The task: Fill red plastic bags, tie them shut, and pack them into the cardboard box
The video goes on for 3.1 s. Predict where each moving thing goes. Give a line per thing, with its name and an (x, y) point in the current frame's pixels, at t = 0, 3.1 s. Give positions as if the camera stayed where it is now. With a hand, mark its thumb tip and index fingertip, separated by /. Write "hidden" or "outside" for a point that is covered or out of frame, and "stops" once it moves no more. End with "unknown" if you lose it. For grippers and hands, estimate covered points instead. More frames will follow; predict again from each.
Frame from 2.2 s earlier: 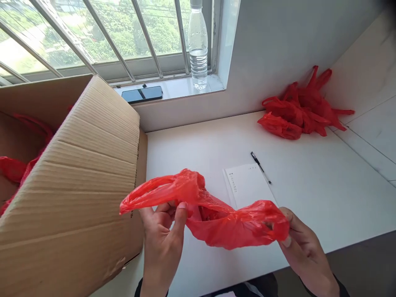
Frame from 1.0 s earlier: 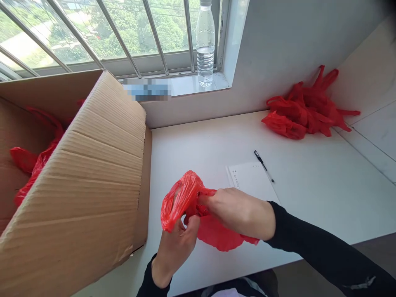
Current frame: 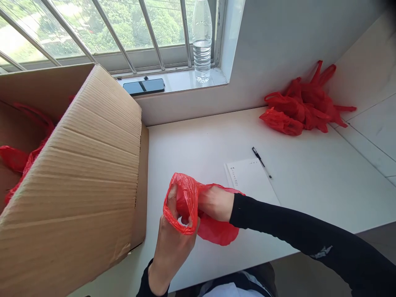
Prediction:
red plastic bag: (205, 219) (213, 201)
left hand: (192, 210)/(176, 181) (197, 207)/(186, 172)

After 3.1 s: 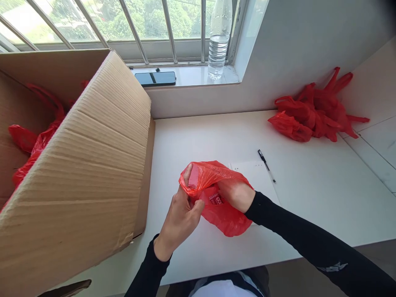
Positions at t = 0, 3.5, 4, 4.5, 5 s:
red plastic bag: (218, 198) (240, 233) (225, 219) (221, 224) (215, 218)
left hand: (200, 203)/(191, 167) (159, 232)/(181, 230) (227, 225)/(218, 184) (216, 193)/(219, 209) (212, 210)/(216, 202)
right hand: (213, 180)/(203, 181) (292, 203)/(287, 200) (250, 203)/(245, 200) (236, 200)/(230, 197) (215, 218)/(208, 190)

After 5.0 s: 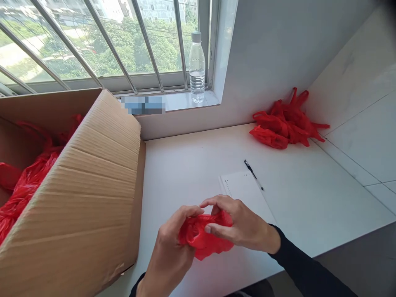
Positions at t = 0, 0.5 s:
left hand: (203, 227)/(206, 219) (188, 236)/(194, 215)
right hand: (206, 235)/(199, 207) (220, 203)/(217, 207)

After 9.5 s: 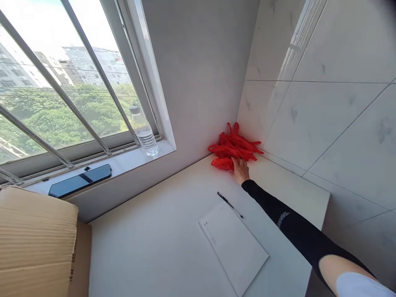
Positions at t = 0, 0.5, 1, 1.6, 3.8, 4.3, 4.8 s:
red plastic bag: (223, 164) (222, 169) (205, 216) outside outside outside outside
right hand: (229, 168)/(231, 162) (229, 167)/(231, 163) (226, 213)/(224, 213) (222, 265)/(220, 265) outside outside unknown

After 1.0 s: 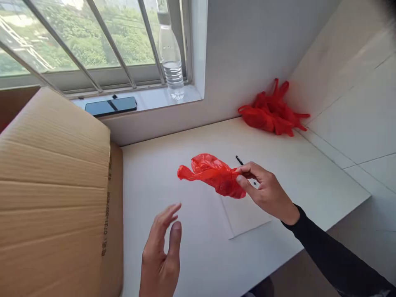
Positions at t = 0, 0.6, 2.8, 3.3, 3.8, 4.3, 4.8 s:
red plastic bag: (213, 175) (188, 239) (191, 253) (185, 249) (187, 257) (189, 251) (184, 256)
right hand: (236, 177)/(234, 176) (221, 217)/(218, 216) (210, 247)/(202, 249) (193, 243)/(189, 250) unknown

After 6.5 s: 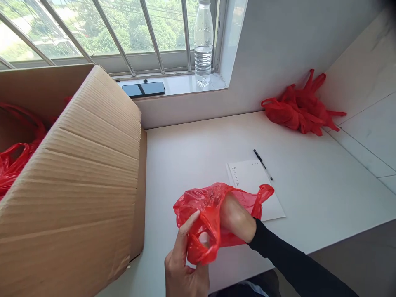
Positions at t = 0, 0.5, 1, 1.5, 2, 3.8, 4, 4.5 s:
red plastic bag: (209, 214) (206, 218) (204, 215) (204, 213) (207, 214) (238, 228) (223, 210) (219, 215)
left hand: (203, 233)/(198, 215) (189, 223)/(183, 211) (181, 223)/(177, 209) (182, 220)/(180, 206) (186, 222)/(181, 203) unknown
right hand: (211, 202)/(210, 212) (220, 216)/(212, 215) (232, 212)/(223, 210) (226, 209)/(216, 209) (235, 212)/(223, 210) (233, 217)/(225, 200) (234, 207)/(229, 192) (229, 196)/(225, 199)

